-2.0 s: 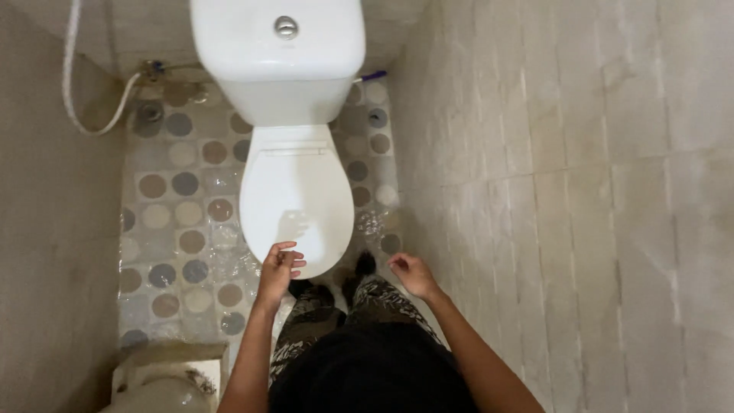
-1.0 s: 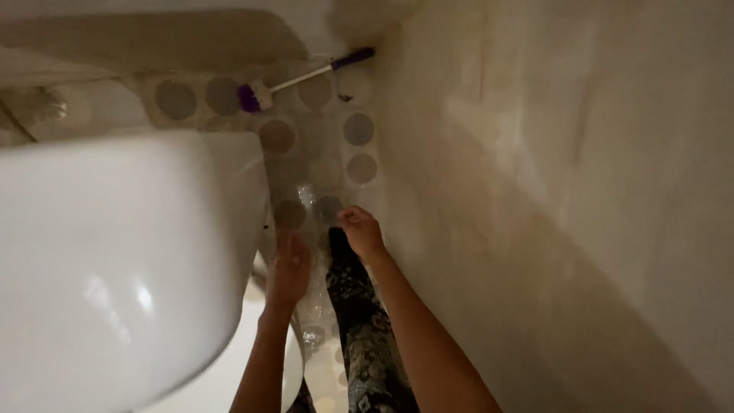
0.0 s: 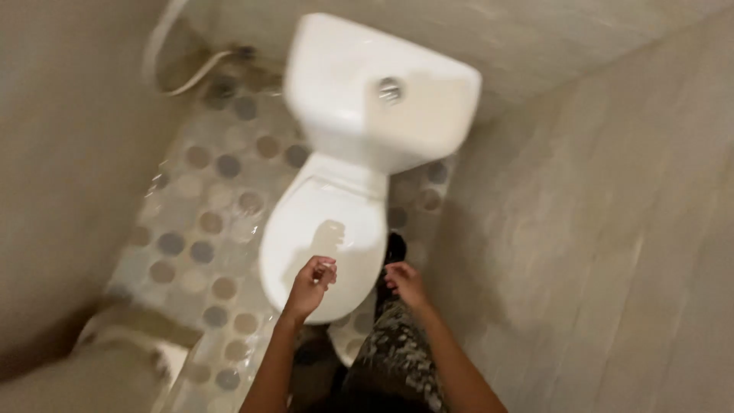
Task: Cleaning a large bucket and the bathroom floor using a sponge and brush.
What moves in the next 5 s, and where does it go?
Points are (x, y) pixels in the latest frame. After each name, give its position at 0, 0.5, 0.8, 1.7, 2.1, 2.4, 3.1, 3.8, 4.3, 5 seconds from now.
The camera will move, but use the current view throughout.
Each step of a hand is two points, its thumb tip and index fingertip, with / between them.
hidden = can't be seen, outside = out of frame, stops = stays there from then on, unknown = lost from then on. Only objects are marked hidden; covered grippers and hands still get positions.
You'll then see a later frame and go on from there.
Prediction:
pink long-handled scrub brush: hidden hidden hidden hidden (71, 373) (71, 373) (71, 373) (105, 325) (61, 339) (25, 376)
left hand: (331, 268)/(332, 263) (262, 344)/(270, 337) (260, 361)/(268, 354) outside outside outside (176, 364)/(183, 359) (184, 342)/(190, 338) (182, 355)/(189, 349) (161, 411)/(170, 405)
right hand: (390, 269)/(386, 268) (369, 349)/(372, 347) (365, 350)/(363, 346) (211, 389)/(215, 389) outside outside (179, 291)/(181, 291) (202, 276)/(201, 272) (179, 281)/(173, 281) (158, 331)/(160, 325)

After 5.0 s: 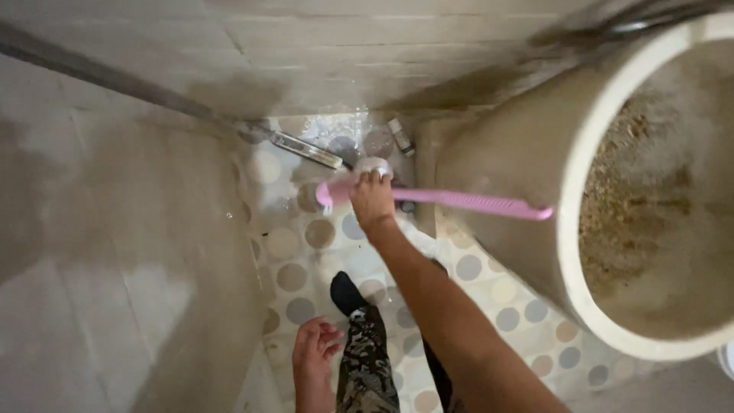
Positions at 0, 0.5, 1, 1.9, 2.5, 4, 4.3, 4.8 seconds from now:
pink long-handled scrub brush: (427, 197) (429, 375) hidden outside outside outside outside outside
left hand: (312, 323)/(323, 320) (324, 356)/(331, 345) outside (679, 392)/(662, 376) (722, 301)/(696, 288) (687, 178)/(666, 179) (686, 180)/(663, 181) (684, 186)/(659, 188)
right hand: (361, 197)/(363, 188) (350, 261)/(345, 253) (422, 359)/(403, 322) outside outside (683, 166)/(679, 165) (678, 156)/(697, 144) (694, 198)/(697, 191)

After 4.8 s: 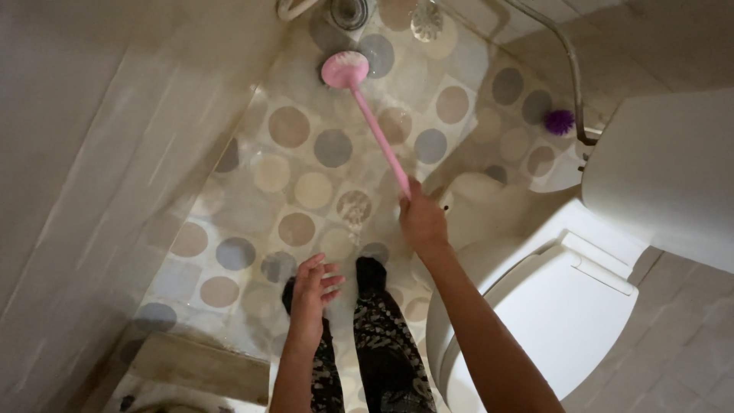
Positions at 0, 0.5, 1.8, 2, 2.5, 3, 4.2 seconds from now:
pink long-handled scrub brush: (383, 143) (401, 126) (368, 90) (378, 85) (385, 103) (410, 84) (402, 69)
left hand: (317, 264)/(323, 256) (315, 272)/(320, 263) (314, 280)/(319, 271) (313, 285)/(318, 275) (307, 288)/(314, 279) (303, 287)/(310, 276) (298, 297)/(310, 284)
right hand: (403, 200)/(412, 176) (413, 183)/(422, 186) (365, 138)/(374, 135) (393, 136)/(399, 118) (406, 150)/(413, 153) (429, 126)/(443, 118) (423, 100)/(444, 107)

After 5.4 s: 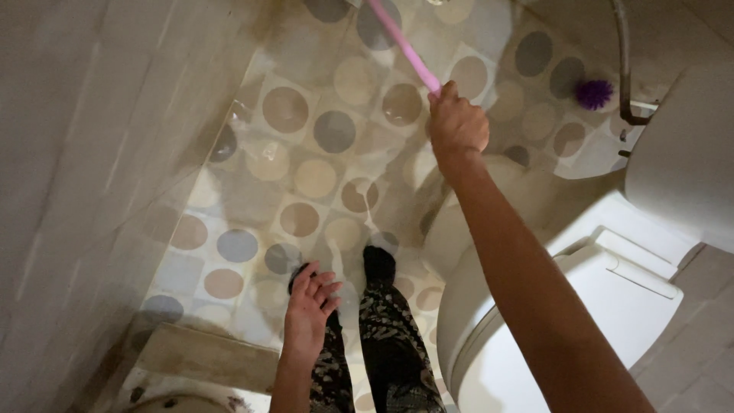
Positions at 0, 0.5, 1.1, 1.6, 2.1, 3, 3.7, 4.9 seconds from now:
pink long-handled scrub brush: (411, 54) (390, 66) (430, 48) (424, 62) (417, 50) (383, 55) (404, 217) (343, 266)
left hand: (301, 281)/(315, 266) (298, 278)/(311, 264) (281, 285)/(295, 269) (290, 287)/(305, 270) (281, 289)/(296, 272) (284, 287)/(297, 271) (344, 288)/(352, 278) (349, 299)/(364, 269)
right hand: (430, 96)/(453, 105) (415, 118)/(432, 122) (448, 90)/(468, 100) (450, 106)/(456, 128) (430, 89)/(443, 110) (397, 99)/(412, 106) (408, 258)/(399, 283) unknown

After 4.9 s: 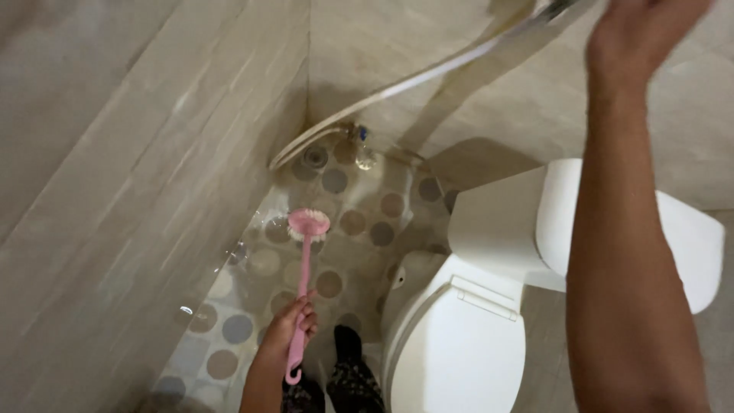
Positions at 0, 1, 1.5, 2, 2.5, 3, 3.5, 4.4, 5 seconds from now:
pink long-handled scrub brush: (304, 287) (290, 299) (287, 299) (285, 305) (287, 307) (284, 310) (283, 313) (281, 319) (280, 324)
white bidet sprayer with hose: (568, 7) (371, 255) (373, 252) stops
left hand: (303, 301)/(314, 296) (295, 310)/(302, 306) (292, 311)/(299, 307) (291, 317)/(298, 313) (291, 320)/(299, 316) (288, 323)/(296, 319) (287, 325)/(295, 322) (285, 332)/(293, 327) (284, 337)/(292, 333)
right hand: outside (364, 252)/(371, 253) (364, 251)/(370, 251) (371, 250)/(374, 249) (370, 249)/(376, 246) (371, 250)/(376, 248) (369, 248)/(372, 248) stops

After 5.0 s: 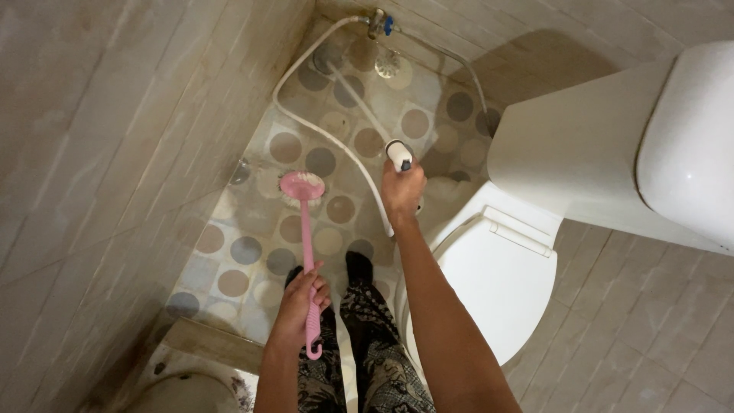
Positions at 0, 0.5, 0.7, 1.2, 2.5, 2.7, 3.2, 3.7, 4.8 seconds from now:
pink long-handled scrub brush: (309, 258) (308, 261) (308, 261) (307, 263) (307, 265) (306, 266) (305, 269) (313, 273) (317, 274)
white bidet sprayer with hose: (400, 159) (401, 159) (400, 157) (397, 158) (396, 161) (384, 170) (350, 227) (352, 235) (360, 240)
left hand: (315, 272)/(324, 263) (314, 275)/(323, 265) (315, 275)/(323, 266) (314, 276)/(322, 267) (313, 278)/(322, 270) (313, 279)/(322, 271) (312, 281)/(321, 273) (319, 285)/(326, 284) (323, 286)/(332, 281)
right hand: (392, 159)/(395, 159) (391, 156)/(396, 154) (390, 157)/(395, 156) (388, 160)/(394, 156) (386, 161)/(392, 159) (371, 177)/(384, 172) (341, 233)/(345, 222) (343, 237)/(346, 233) (350, 240)/(354, 238)

